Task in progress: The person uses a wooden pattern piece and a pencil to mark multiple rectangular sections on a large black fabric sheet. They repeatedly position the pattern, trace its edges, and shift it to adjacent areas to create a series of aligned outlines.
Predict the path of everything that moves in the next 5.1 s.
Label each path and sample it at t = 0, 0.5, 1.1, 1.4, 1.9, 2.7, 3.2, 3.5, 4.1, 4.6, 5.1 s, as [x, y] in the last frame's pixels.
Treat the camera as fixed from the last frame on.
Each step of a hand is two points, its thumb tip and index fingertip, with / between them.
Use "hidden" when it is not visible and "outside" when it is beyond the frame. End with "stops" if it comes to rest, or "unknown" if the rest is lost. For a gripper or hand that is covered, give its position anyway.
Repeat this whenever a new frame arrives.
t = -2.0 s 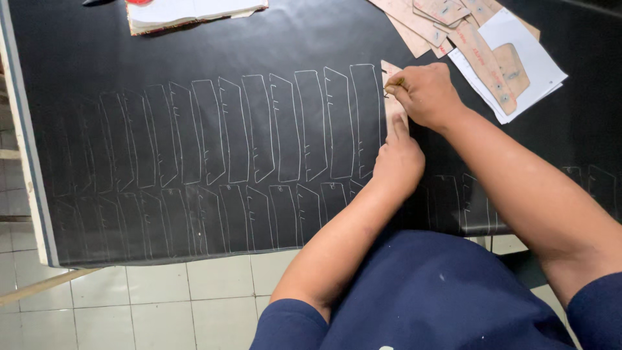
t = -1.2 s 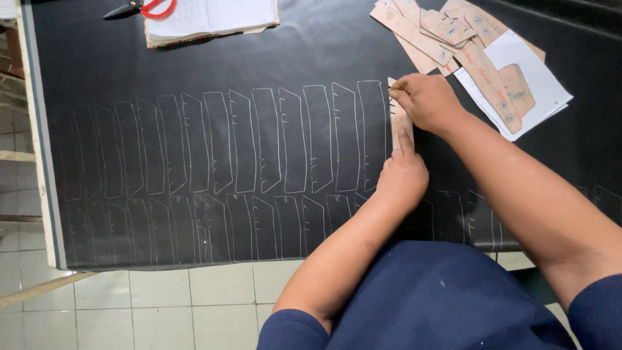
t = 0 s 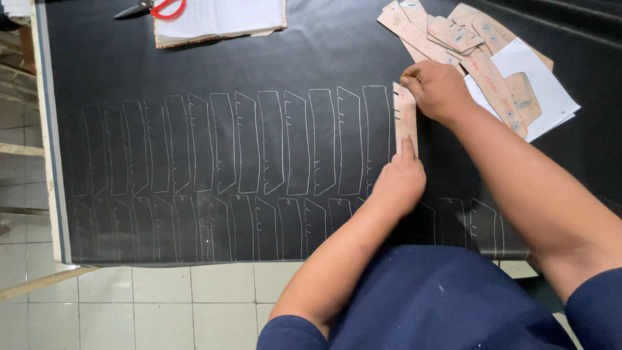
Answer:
long notched wooden pattern piece: [405, 131] [404, 138] [404, 136] [403, 136] [381, 117] [434, 142] [428, 138] [429, 140] [429, 139] stops
short yellow pencil: [408, 78] [422, 116] [423, 193] [407, 191] [501, 143] [455, 160] [447, 133] [427, 95] [458, 156] [451, 164] [450, 163]
pile of tan pattern pieces: [461, 47] [461, 47] [461, 47] [461, 47] [461, 47] [461, 47] [461, 47] [486, 44] [507, 53] stops
left hand: [414, 173]/[410, 162] [399, 180]/[406, 154] [399, 178]/[404, 155] [400, 175]/[402, 153] [374, 161]/[354, 137] [417, 174]/[419, 137] [416, 176]/[418, 138] [417, 178]/[417, 139] [417, 176]/[419, 140] [413, 172]/[416, 137] [415, 187]/[416, 135]
right hand: [405, 80]/[406, 79] [422, 117]/[422, 115] [420, 198]/[419, 193] [404, 195]/[401, 189] [489, 153]/[495, 132] [439, 167]/[445, 161] [440, 138]/[442, 125] [416, 103]/[418, 84] [447, 171]/[448, 145] [440, 182]/[439, 150] [440, 181]/[439, 150]

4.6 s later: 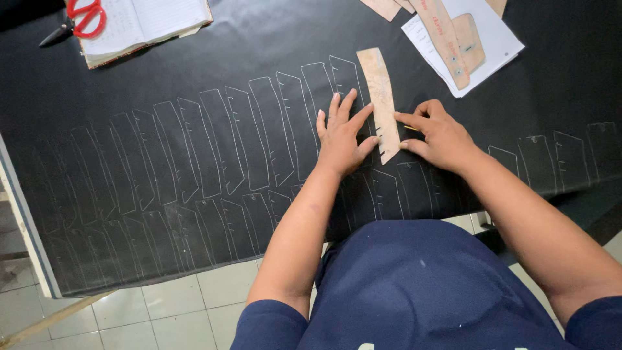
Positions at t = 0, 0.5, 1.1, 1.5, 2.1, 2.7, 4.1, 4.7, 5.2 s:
short yellow pencil: [411, 127] [411, 127] [410, 127] [410, 127] [378, 109] [373, 73] [411, 145] [392, 153] [389, 134]
left hand: [376, 143]/[372, 107] [381, 158]/[371, 106] [382, 157]/[372, 106] [380, 157]/[383, 125] [401, 151]/[386, 129] [402, 145]/[394, 135] [381, 135]/[388, 118] [379, 129]/[388, 121] [373, 125]/[386, 123]
right hand: [404, 148]/[397, 116] [404, 147]/[397, 116] [403, 147]/[396, 115] [404, 147]/[398, 116] [374, 114]/[379, 114] [367, 79]/[371, 76] [411, 148]/[411, 143] [392, 157]/[390, 152] [390, 141]/[389, 136]

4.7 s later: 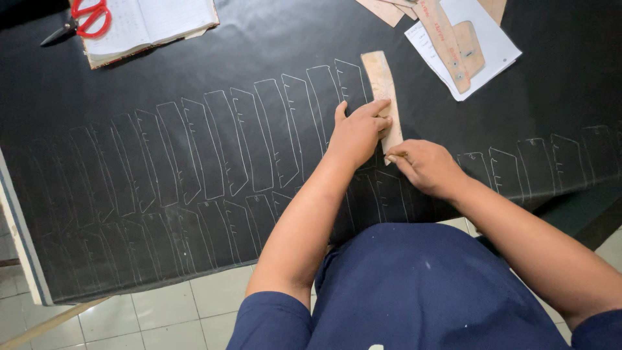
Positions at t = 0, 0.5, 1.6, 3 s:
long notched wooden pattern piece: [386, 106] [385, 106] [384, 108] [405, 103]
short yellow pencil: [394, 156] [391, 137] [420, 105] [428, 116]
left hand: [381, 132]/[390, 124] [375, 128]/[387, 126] [383, 138]/[384, 125] [398, 133]/[393, 101]
right hand: [394, 159]/[391, 155] [392, 143]/[391, 139] [414, 115]/[415, 111] [415, 129]/[423, 116]

